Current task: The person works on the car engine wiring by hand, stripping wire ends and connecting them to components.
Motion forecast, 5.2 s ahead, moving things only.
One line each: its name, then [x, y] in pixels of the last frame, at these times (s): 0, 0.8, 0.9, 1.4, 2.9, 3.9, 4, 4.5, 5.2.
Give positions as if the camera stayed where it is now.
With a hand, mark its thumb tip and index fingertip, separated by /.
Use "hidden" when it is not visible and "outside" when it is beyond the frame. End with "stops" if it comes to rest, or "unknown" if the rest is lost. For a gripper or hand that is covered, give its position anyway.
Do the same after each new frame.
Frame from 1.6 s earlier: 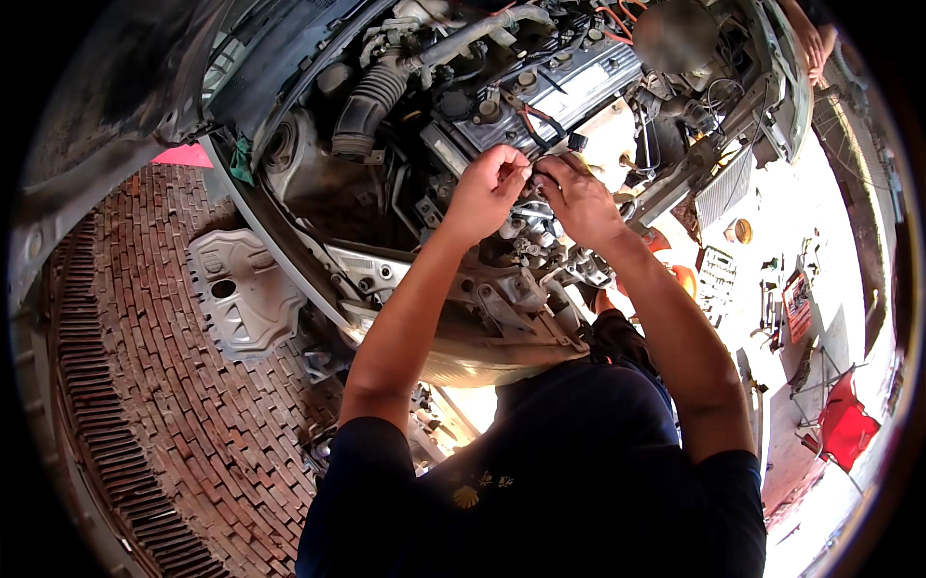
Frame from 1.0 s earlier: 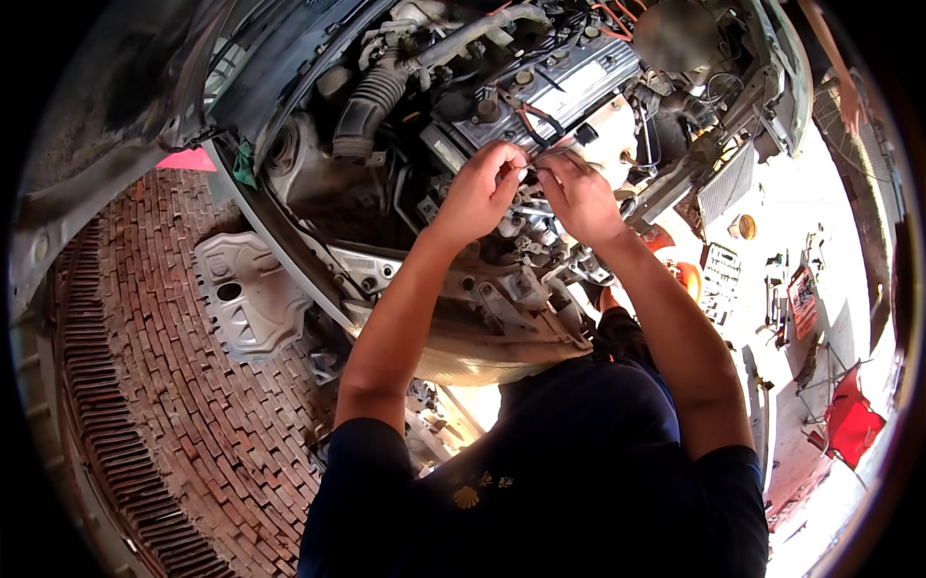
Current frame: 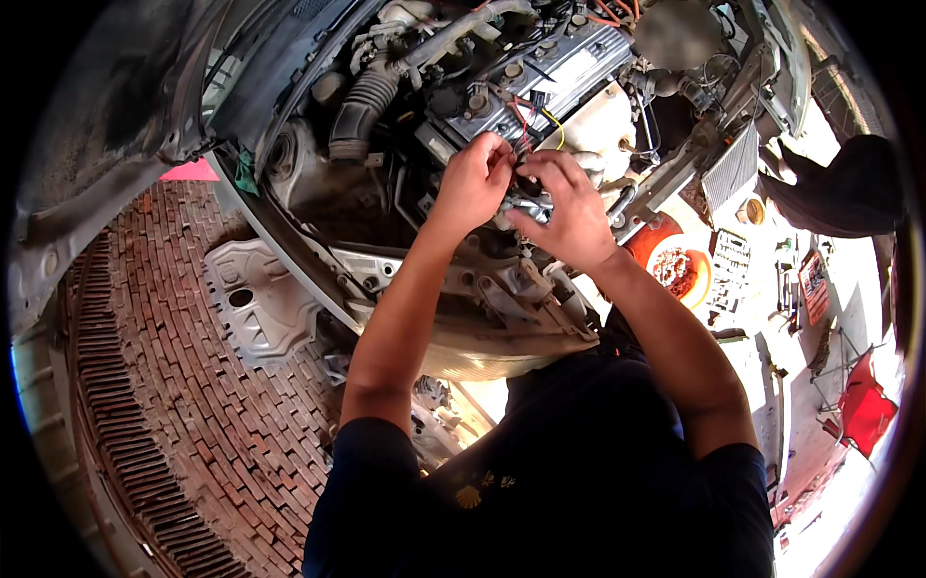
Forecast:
black connector with red and yellow wires: [535, 130] [528, 125] [529, 125] [542, 133] [521, 134] [535, 134] [537, 135] [542, 136] [560, 155]
roll of black electrical tape: [535, 186] [527, 165] [529, 170] [536, 174] hidden [547, 182] [552, 182] [549, 181] [612, 225]
left hand: [512, 158]/[505, 154] [510, 152]/[506, 153] [512, 155]/[510, 154] [518, 181]/[522, 159] [508, 161]/[504, 160] [517, 159]/[515, 159] [522, 163]/[523, 159] [536, 184]/[539, 170] [540, 187]/[537, 171]
right hand: [519, 207]/[530, 166] [530, 175]/[549, 182] [529, 175]/[549, 177] [538, 177]/[544, 167] [518, 212]/[516, 185] [543, 190]/[542, 181] [553, 186]/[549, 178] [550, 185]/[557, 177] [577, 224]/[595, 221]

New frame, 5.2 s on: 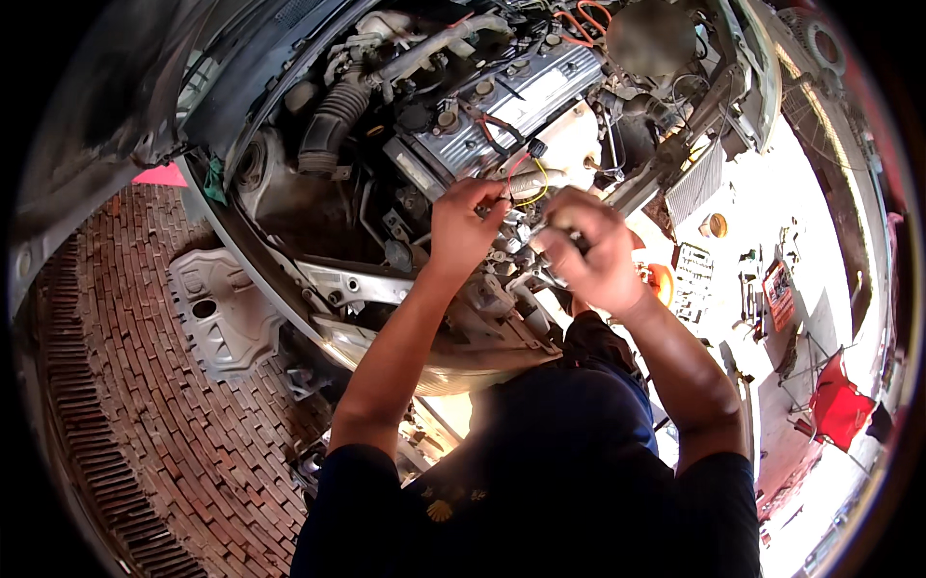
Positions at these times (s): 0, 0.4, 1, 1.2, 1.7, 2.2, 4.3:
black connector with red and yellow wires: [525, 173] [531, 220] [536, 282] [548, 300] [559, 282] [533, 252] [549, 258]
roll of black electrical tape: [574, 240] [577, 196] [563, 263] [564, 276] [595, 262] [558, 243] [567, 220]
left hand: [505, 204]/[502, 188] [515, 221]/[521, 207] [497, 268]/[513, 243] [525, 313]/[516, 294] [541, 263]/[519, 259] [528, 251]/[530, 246] [542, 246]/[547, 233]
right hand: [540, 239]/[558, 236] [565, 202]/[572, 183] [552, 277]/[547, 277] [554, 289]/[553, 289] [585, 264]/[581, 255] [545, 252]/[542, 238] [554, 230]/[553, 219]

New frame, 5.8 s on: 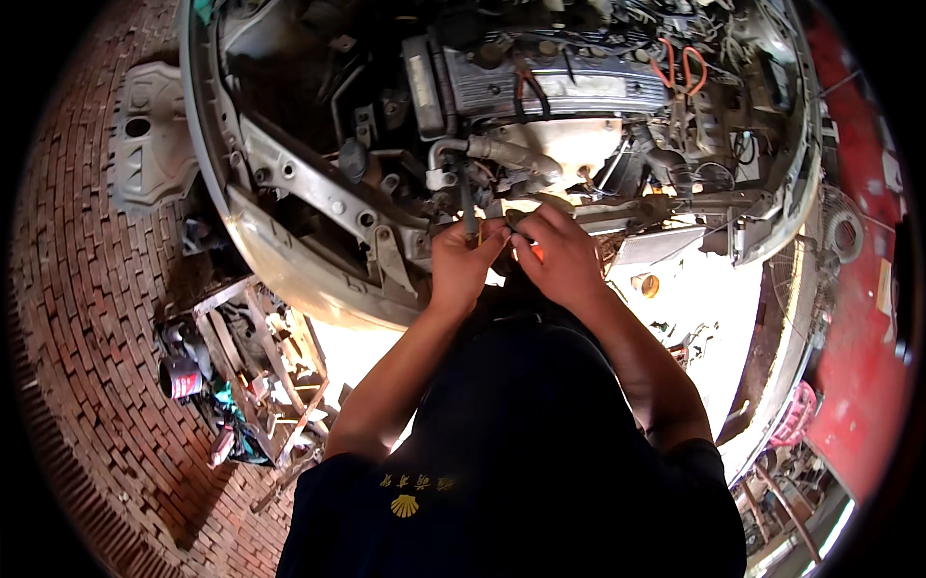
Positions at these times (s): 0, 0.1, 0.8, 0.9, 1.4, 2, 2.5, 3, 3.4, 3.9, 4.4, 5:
black connector with red and yellow wires: [499, 236] [501, 235] [498, 248] [499, 248] [508, 247] [497, 279] [499, 276] [496, 238] [493, 245] [505, 242] stops
roll of black electrical tape: [521, 236] [524, 234] [527, 241] [533, 243] [527, 240] [527, 251] [536, 242] [512, 238] [503, 226] hidden hidden hidden
left hand: [504, 233]/[505, 227] [504, 234]/[506, 230] [503, 239]/[501, 246] [503, 238]/[499, 248] [514, 243]/[512, 237] [510, 247]/[508, 257] [510, 245]/[507, 254] [474, 231]/[505, 227] [482, 241]/[493, 259] [476, 233]/[494, 231] [498, 230]/[501, 226] [509, 239]/[506, 235]
right hand: [518, 240]/[527, 235] [519, 241]/[526, 234] [519, 248]/[526, 236] [527, 250]/[532, 235] [537, 261]/[534, 237] [521, 261]/[528, 253] [528, 250]/[536, 238] [514, 233]/[515, 237] [492, 235]/[498, 227] [505, 214]/[509, 212] [516, 221]/[520, 218] [522, 224]/[523, 226]

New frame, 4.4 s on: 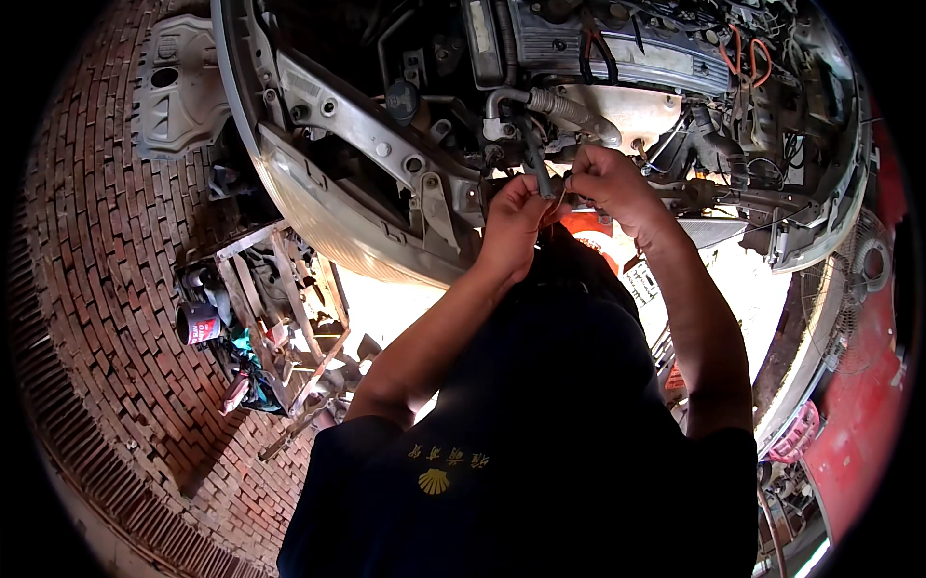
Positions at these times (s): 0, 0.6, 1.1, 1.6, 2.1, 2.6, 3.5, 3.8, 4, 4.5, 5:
black connector with red and yellow wires: [557, 204] [563, 202] [557, 212] [555, 213] [553, 207] [548, 209] [548, 214] [549, 218] [547, 224] [540, 223] [548, 213]
left hand: [551, 191]/[555, 188] [560, 202]/[558, 198] [556, 208]/[555, 200] [556, 202]/[552, 201] [553, 206]/[554, 204] [549, 207]/[549, 209] [545, 205]/[541, 211] [545, 205]/[537, 213] [543, 202]/[540, 208] [533, 205]/[541, 208] [502, 187]/[530, 189]
right hand: [571, 185]/[576, 182] [577, 188]/[577, 190] [564, 197]/[570, 195] [559, 197]/[564, 199] [563, 202]/[564, 200] [557, 200]/[548, 188] [554, 222]/[545, 193] [558, 207]/[548, 189] [556, 193]/[544, 189] [540, 188]/[536, 194] [558, 182]/[562, 183]

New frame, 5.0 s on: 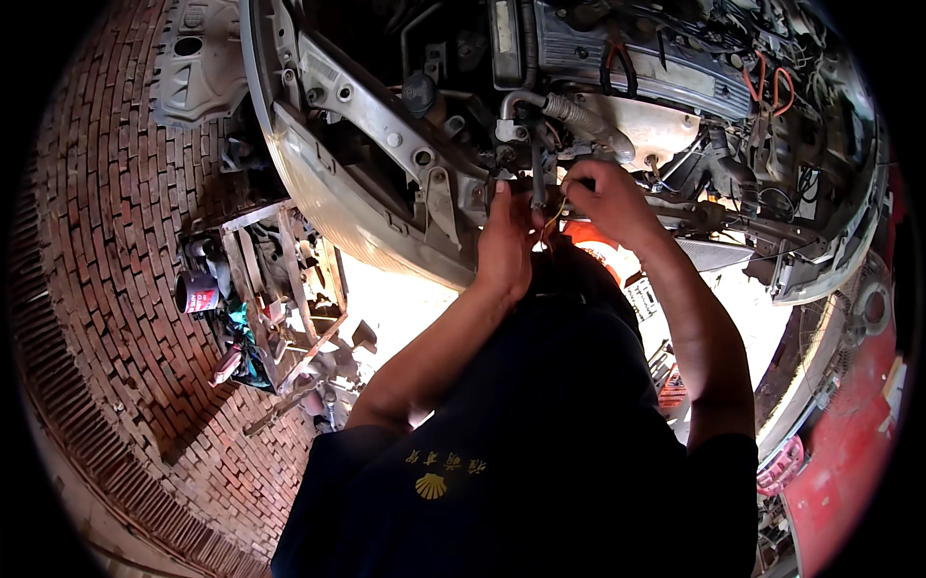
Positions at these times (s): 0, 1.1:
left hand: [511, 189]/[539, 193] [541, 206]/[534, 184]
right hand: [567, 189]/[571, 191] [553, 181]/[541, 184]

